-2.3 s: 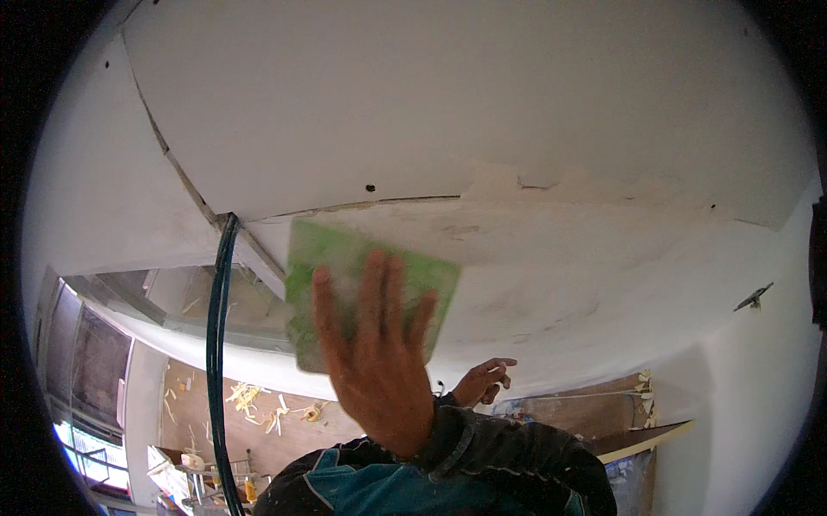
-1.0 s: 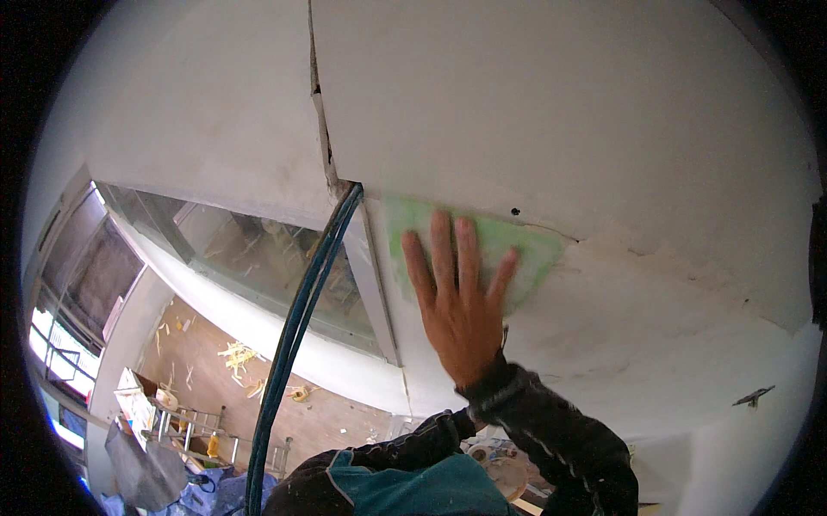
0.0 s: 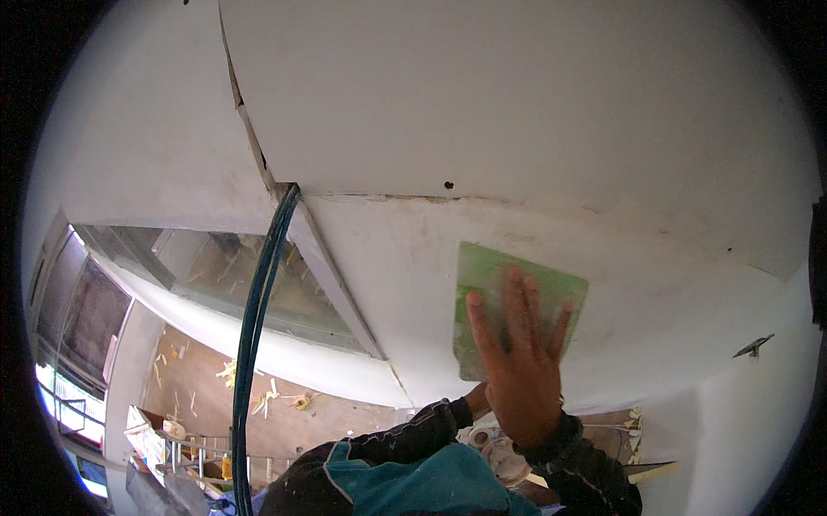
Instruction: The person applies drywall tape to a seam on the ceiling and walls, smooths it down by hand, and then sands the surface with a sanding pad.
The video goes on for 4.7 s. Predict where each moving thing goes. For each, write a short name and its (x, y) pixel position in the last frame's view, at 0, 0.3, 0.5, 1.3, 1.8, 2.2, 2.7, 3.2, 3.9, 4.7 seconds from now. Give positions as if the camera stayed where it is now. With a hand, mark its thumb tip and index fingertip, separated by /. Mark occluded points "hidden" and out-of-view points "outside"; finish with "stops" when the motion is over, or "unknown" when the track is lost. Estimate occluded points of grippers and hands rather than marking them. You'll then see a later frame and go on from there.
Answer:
green rectangular smoothing pad: (517, 313) (584, 278) (543, 337) (697, 283) (763, 253) (713, 318) (674, 338) (522, 483) (511, 464) (522, 459)
white drywall tape strip: hidden hidden hidden (482, 419) (491, 424) (487, 426) (484, 419) (463, 421) (363, 394) (411, 401)
left hand: (517, 385)/(527, 382) (521, 394)/(532, 390) (506, 384)/(513, 373) (504, 378)/(508, 374) (515, 391)/(522, 389) (510, 383)/(514, 387) (499, 380)/(506, 378) (490, 383)/(488, 392) (365, 393)/(359, 396) (411, 402)/(404, 407)
right hand: (487, 345)/(470, 298) (541, 303)/(531, 257) (504, 368)/(504, 323) (675, 305)/(671, 274) (726, 307)/(767, 254) (675, 350)/(722, 291) (651, 371)/(670, 337) (514, 491)/(522, 490) (508, 475)/(526, 476) (521, 483)/(527, 481)

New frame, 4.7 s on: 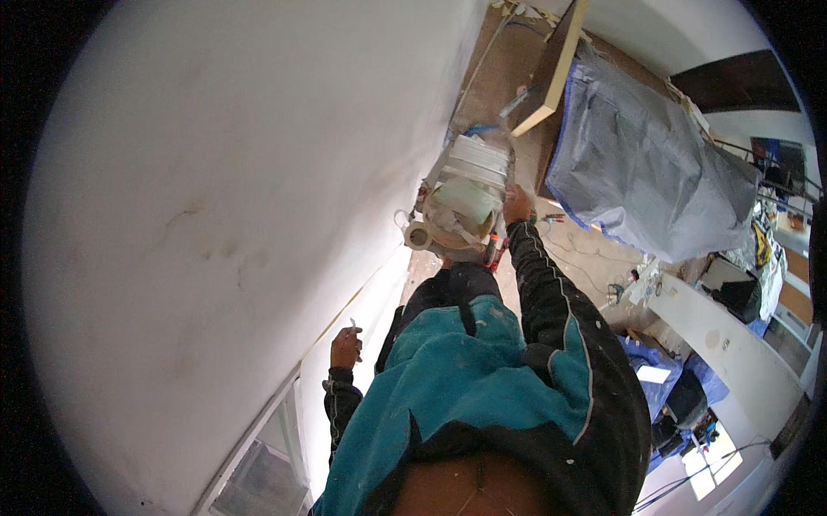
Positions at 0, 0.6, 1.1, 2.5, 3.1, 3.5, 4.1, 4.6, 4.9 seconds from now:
white drywall tape strip: (354, 326) (351, 307) (348, 288) (282, 315) (290, 323) (264, 356) (232, 479) (234, 498) (192, 443)
small metal scraper blade: hidden hidden hidden (392, 167) (282, 310) (247, 334) (145, 425) (132, 398) (135, 382)
left hand: (353, 330)/(361, 332) (331, 343)/(331, 339) (348, 296)/(355, 297) (271, 311)/(295, 297) (296, 317)/(300, 298) (271, 353)/(271, 342) (209, 467)/(201, 450) (206, 483)/(177, 478) (182, 422)/(147, 455)
right hand: (504, 195)/(505, 185) (485, 210)/(486, 200) (482, 188)/(482, 180) (409, 196)/(404, 191) (260, 307)/(261, 315) (246, 345)/(247, 339) (163, 436)/(151, 425) (150, 407)/(135, 397) (150, 391)/(134, 376)

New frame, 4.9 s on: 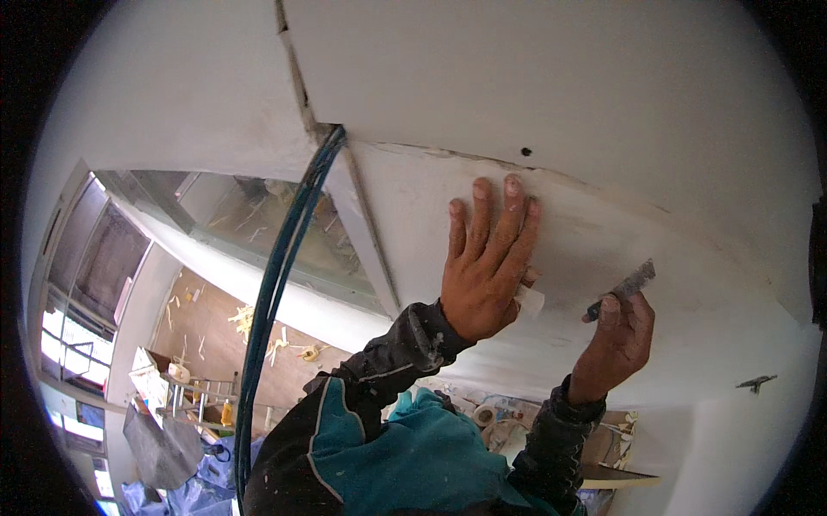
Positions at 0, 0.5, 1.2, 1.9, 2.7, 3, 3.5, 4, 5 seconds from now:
white drywall tape strip: (529, 301) (447, 269) (395, 241) (365, 237) (391, 235) (395, 265) (423, 245) (418, 242) (297, 257)
small metal scraper blade: (620, 290) (587, 284) (594, 283) (582, 286) (585, 300) (580, 303) (569, 304) (585, 289) (651, 274)
left hand: (513, 265)/(529, 198) (430, 221)/(427, 165) (416, 191)/(415, 143) (407, 192)/(382, 154) (392, 188)/(395, 150) (427, 228)/(427, 197) (463, 185)/(449, 154) (450, 212)/(436, 171) (313, 265)/(327, 242)
right hand: (608, 302)/(623, 291) (578, 298)/(595, 283) (584, 300)/(601, 282) (572, 303)/(586, 284) (576, 314)/(590, 298) (573, 316)/(585, 300) (563, 319)/(575, 302) (579, 307)/(600, 281) (638, 285)/(674, 269)

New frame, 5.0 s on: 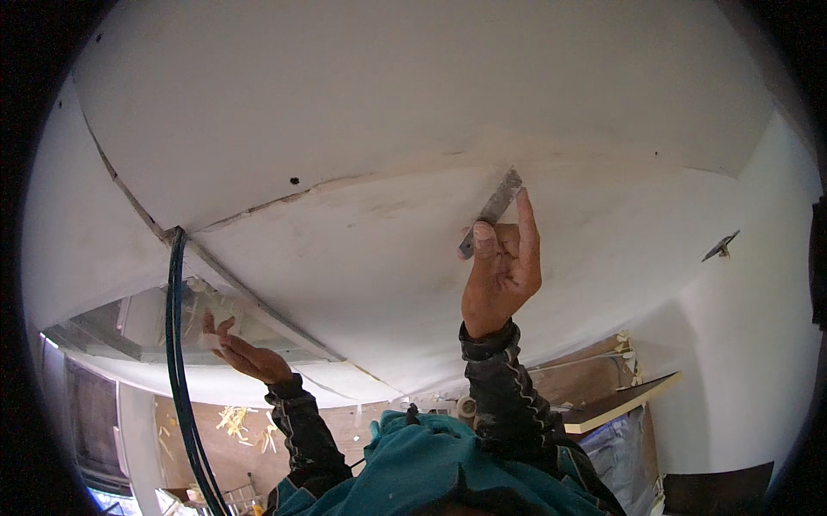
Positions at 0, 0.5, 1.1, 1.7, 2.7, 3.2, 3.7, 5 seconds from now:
white drywall tape strip: (209, 341) (223, 320) (237, 333) (122, 109) (475, 21) outside outside hidden
small metal scraper blade: (492, 212) (485, 209) (496, 214) (501, 232) (515, 241) (583, 198) (644, 152) (638, 119)
left hand: (222, 341)/(228, 318) (241, 305)/(228, 292) (258, 292)/(236, 275) (150, 150)/(97, 119) outside outside outside unknown
right hand: (481, 229)/(519, 194) (480, 223)/(513, 192) (493, 225)/(523, 200) (495, 242)/(516, 216) (515, 244)/(528, 238) (582, 201)/(593, 196) (650, 158)/(653, 149) (639, 124)/(638, 113)

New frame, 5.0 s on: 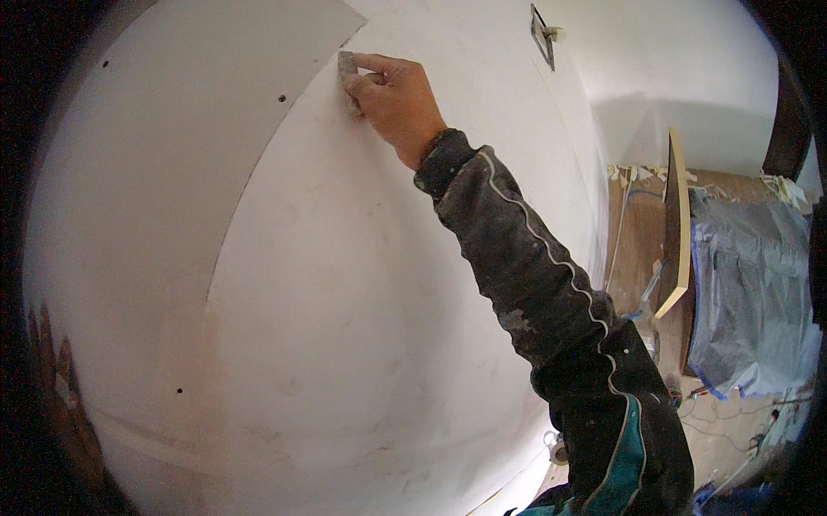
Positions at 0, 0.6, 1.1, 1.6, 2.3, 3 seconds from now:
small metal scraper blade: (349, 80) (355, 74) (343, 85) (340, 105) (359, 61) (357, 72)
right hand: (355, 81)/(343, 76) (358, 68)/(350, 61) (341, 82)/(338, 70) (349, 103)/(337, 86) (356, 63)/(357, 50) (352, 73)/(348, 64)

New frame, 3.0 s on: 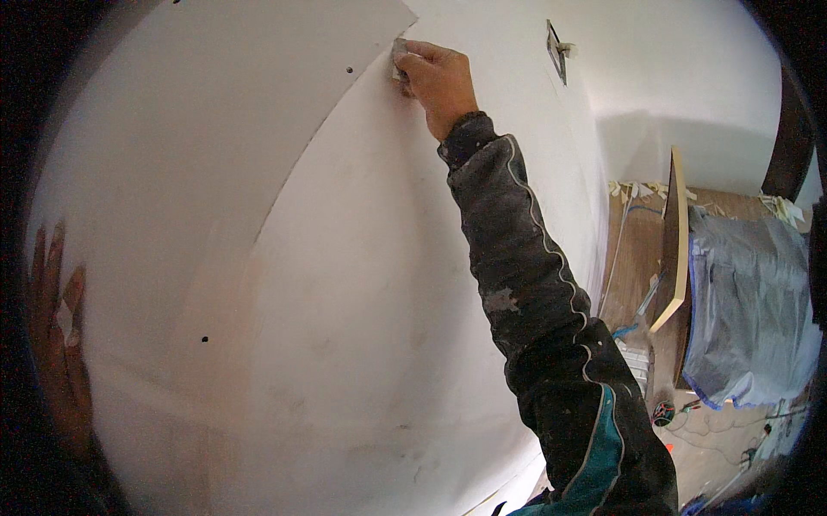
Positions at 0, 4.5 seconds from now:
small metal scraper blade: (399, 58) (426, 28)
right hand: (397, 57)/(390, 51) (428, 39)/(420, 32)

